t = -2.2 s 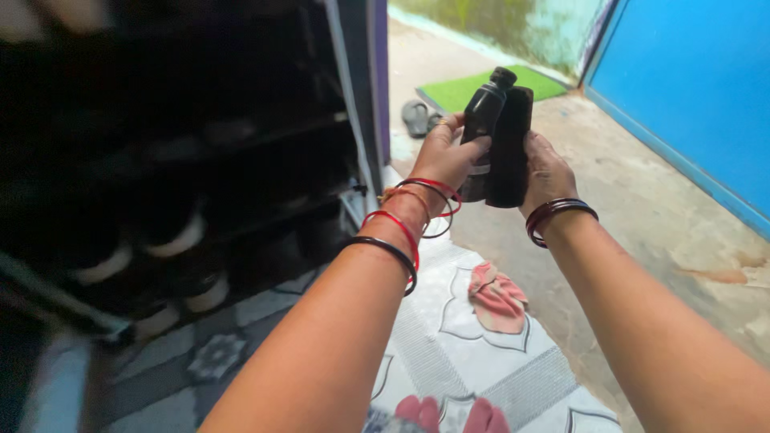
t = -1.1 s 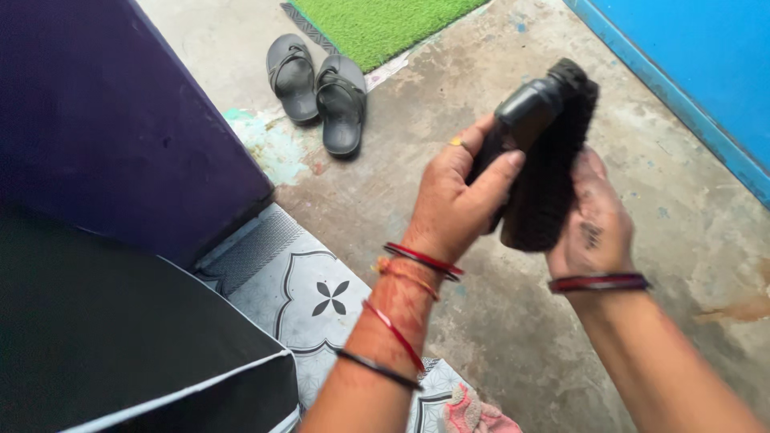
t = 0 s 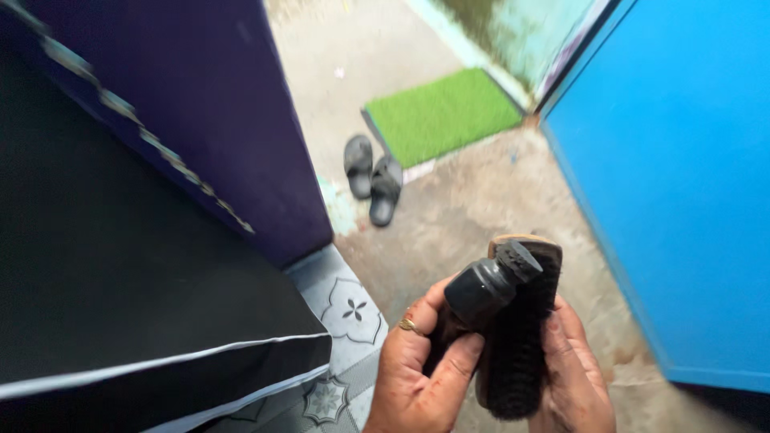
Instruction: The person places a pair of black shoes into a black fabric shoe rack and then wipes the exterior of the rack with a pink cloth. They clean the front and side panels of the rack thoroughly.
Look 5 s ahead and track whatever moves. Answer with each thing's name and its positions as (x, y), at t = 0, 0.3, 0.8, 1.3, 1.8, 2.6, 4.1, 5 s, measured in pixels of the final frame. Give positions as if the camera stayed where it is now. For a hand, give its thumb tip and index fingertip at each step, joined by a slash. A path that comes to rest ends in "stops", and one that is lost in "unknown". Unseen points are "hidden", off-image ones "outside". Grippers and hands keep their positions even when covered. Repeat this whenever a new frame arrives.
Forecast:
black shoe polish bottle: (476, 295) (498, 356) hidden hidden outside outside outside outside
black-bristled shoe brush: (522, 327) (581, 357) hidden hidden outside outside hidden hidden
left hand: (477, 340)/(473, 279) outside/(497, 319) unknown
right hand: (555, 318)/(531, 278) (673, 355)/(584, 265) unknown

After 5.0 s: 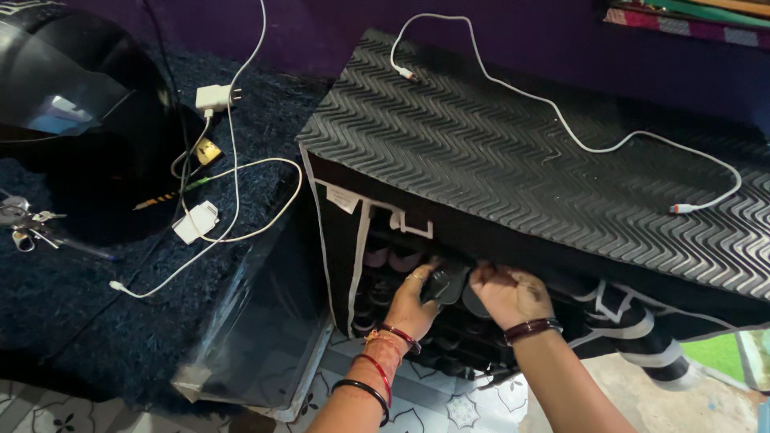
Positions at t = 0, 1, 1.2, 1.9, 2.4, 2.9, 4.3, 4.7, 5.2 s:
black fabric shoe rack door flap: (523, 265) (537, 272) (536, 270) (529, 289) (524, 285) (530, 289) (464, 282) (486, 284) (493, 288)
left hand: (436, 303)/(434, 265) (450, 246)/(417, 231) (446, 256)/(429, 237) (432, 269)/(426, 236) (391, 254)/(376, 238) (406, 250)/(396, 232) (360, 284)/(373, 268) (539, 310)/(562, 295) (577, 323)/(574, 302)
right hand: (515, 264)/(508, 259) (495, 294)/(501, 305) (489, 273)/(494, 262) (490, 298)/(502, 292) (467, 311)/(469, 290) (438, 280)/(433, 251) (462, 263)/(469, 257) (581, 322)/(599, 302) (611, 332)/(616, 316)

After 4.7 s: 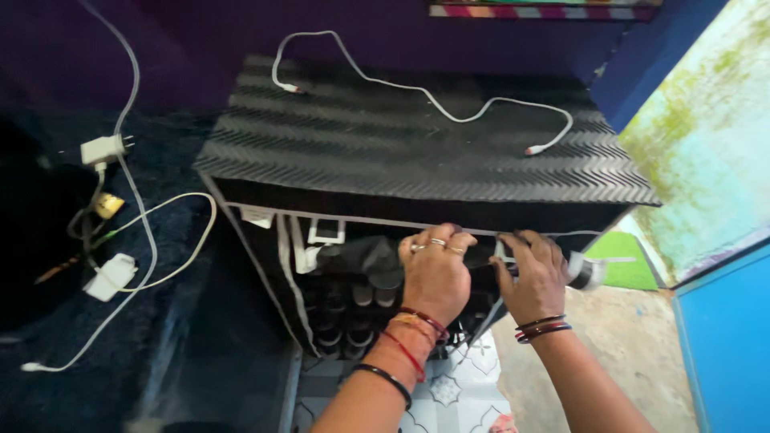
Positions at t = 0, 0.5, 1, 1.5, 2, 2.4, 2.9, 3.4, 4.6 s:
black fabric shoe rack door flap: (421, 256) (445, 258) (449, 268) (442, 271) (446, 278) (443, 292) (432, 291) (424, 311) (422, 297)
left hand: (460, 259)/(472, 240) (499, 263)/(491, 246) (506, 265)/(505, 258) (500, 278)/(500, 275) (492, 297)/(495, 263) (469, 289)/(472, 263) (456, 291)/(465, 253) (456, 292)/(467, 247) (512, 286)/(505, 265)
right hand: (496, 259)/(504, 237) (523, 259)/(522, 246) (534, 254)/(533, 251) (541, 235)/(545, 237) (518, 268)/(535, 259) (511, 307)/(518, 271) (508, 305)/(507, 268) (512, 302)/(511, 266) (550, 259)/(536, 265)

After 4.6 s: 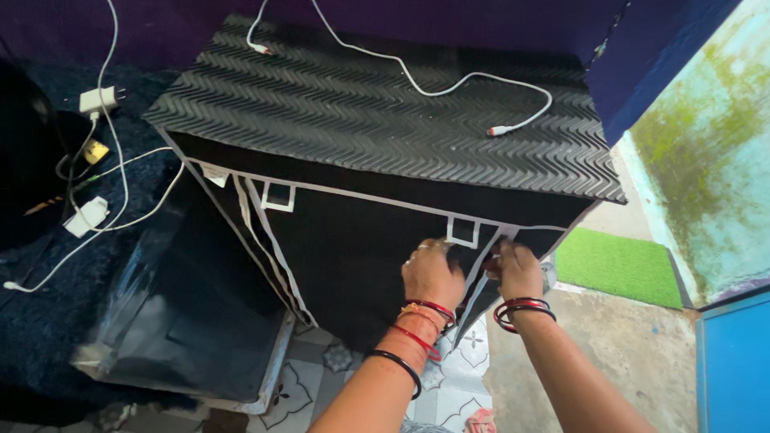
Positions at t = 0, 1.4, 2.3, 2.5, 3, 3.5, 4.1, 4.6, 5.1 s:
black fabric shoe rack door flap: (367, 267) (353, 261) (366, 260) (364, 260) (359, 258) (351, 239) (341, 213) (347, 221) (356, 231)
left hand: (453, 263)/(449, 242) (456, 281)/(473, 261) (482, 302)/(486, 277) (482, 309)/(484, 281) (483, 305)/(481, 279) (476, 300)/(476, 275) (459, 305)/(460, 283) (457, 297)/(457, 271) (452, 301)/(453, 272)
right hand: (506, 243)/(495, 249) (494, 278)/(488, 285) (490, 283)/(484, 289) (490, 282)/(485, 289) (486, 283)/(482, 291) (482, 282)/(474, 287) (467, 284)/(462, 291) (463, 279)/(456, 285) (459, 281)/(454, 286)

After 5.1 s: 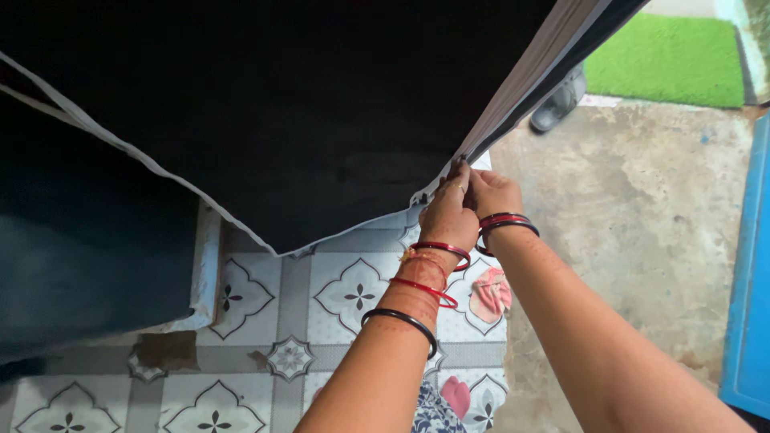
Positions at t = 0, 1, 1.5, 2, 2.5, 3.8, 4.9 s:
black fabric shoe rack door flap: (295, 102) (306, 140) (307, 151) (328, 158) (329, 158) (329, 158) outside
left hand: (460, 205)/(462, 158) (438, 176)/(453, 194) (438, 188)/(434, 178) (440, 193)/(431, 174) (422, 199)/(412, 187) (125, 213)/(132, 156) outside
right hand: (470, 168)/(462, 174) (446, 182)/(442, 192) (443, 205)/(443, 200) (435, 198)/(435, 192) (428, 199)/(425, 197) (221, 190)/(257, 142) outside

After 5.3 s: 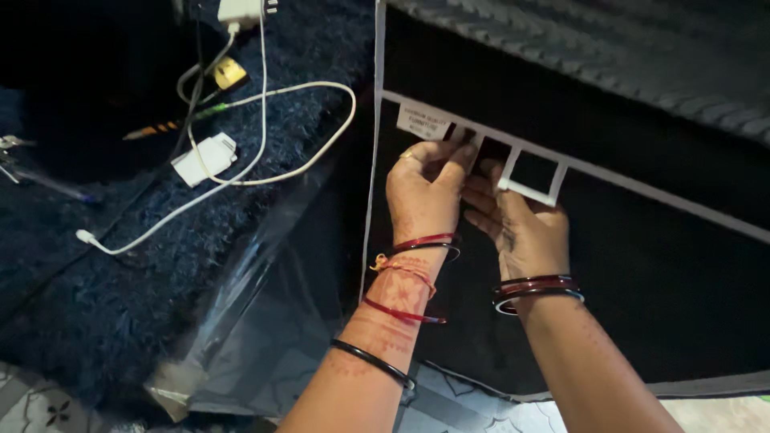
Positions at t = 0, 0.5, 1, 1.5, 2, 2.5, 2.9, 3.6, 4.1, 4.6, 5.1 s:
black fabric shoe rack door flap: (596, 283) (602, 263) (472, 324) stops
left hand: (467, 152)/(460, 150) (448, 202)/(451, 202) (454, 238)/(453, 238) (455, 269)/(454, 271) (434, 287)/(431, 282) (417, 290)/(414, 286) (408, 292)/(406, 292) (391, 311)/(392, 319) (425, 328)/(421, 322) (541, 423)/(538, 410) outside
right hand: (497, 175)/(485, 170) (484, 221)/(472, 212) (486, 259)/(476, 249) (493, 295)/(466, 273) (476, 328)/(445, 299) (455, 323)/(430, 304) (445, 314)/(421, 302) (435, 325)/(422, 313) (462, 340)/(445, 327) (562, 429)/(541, 407) outside

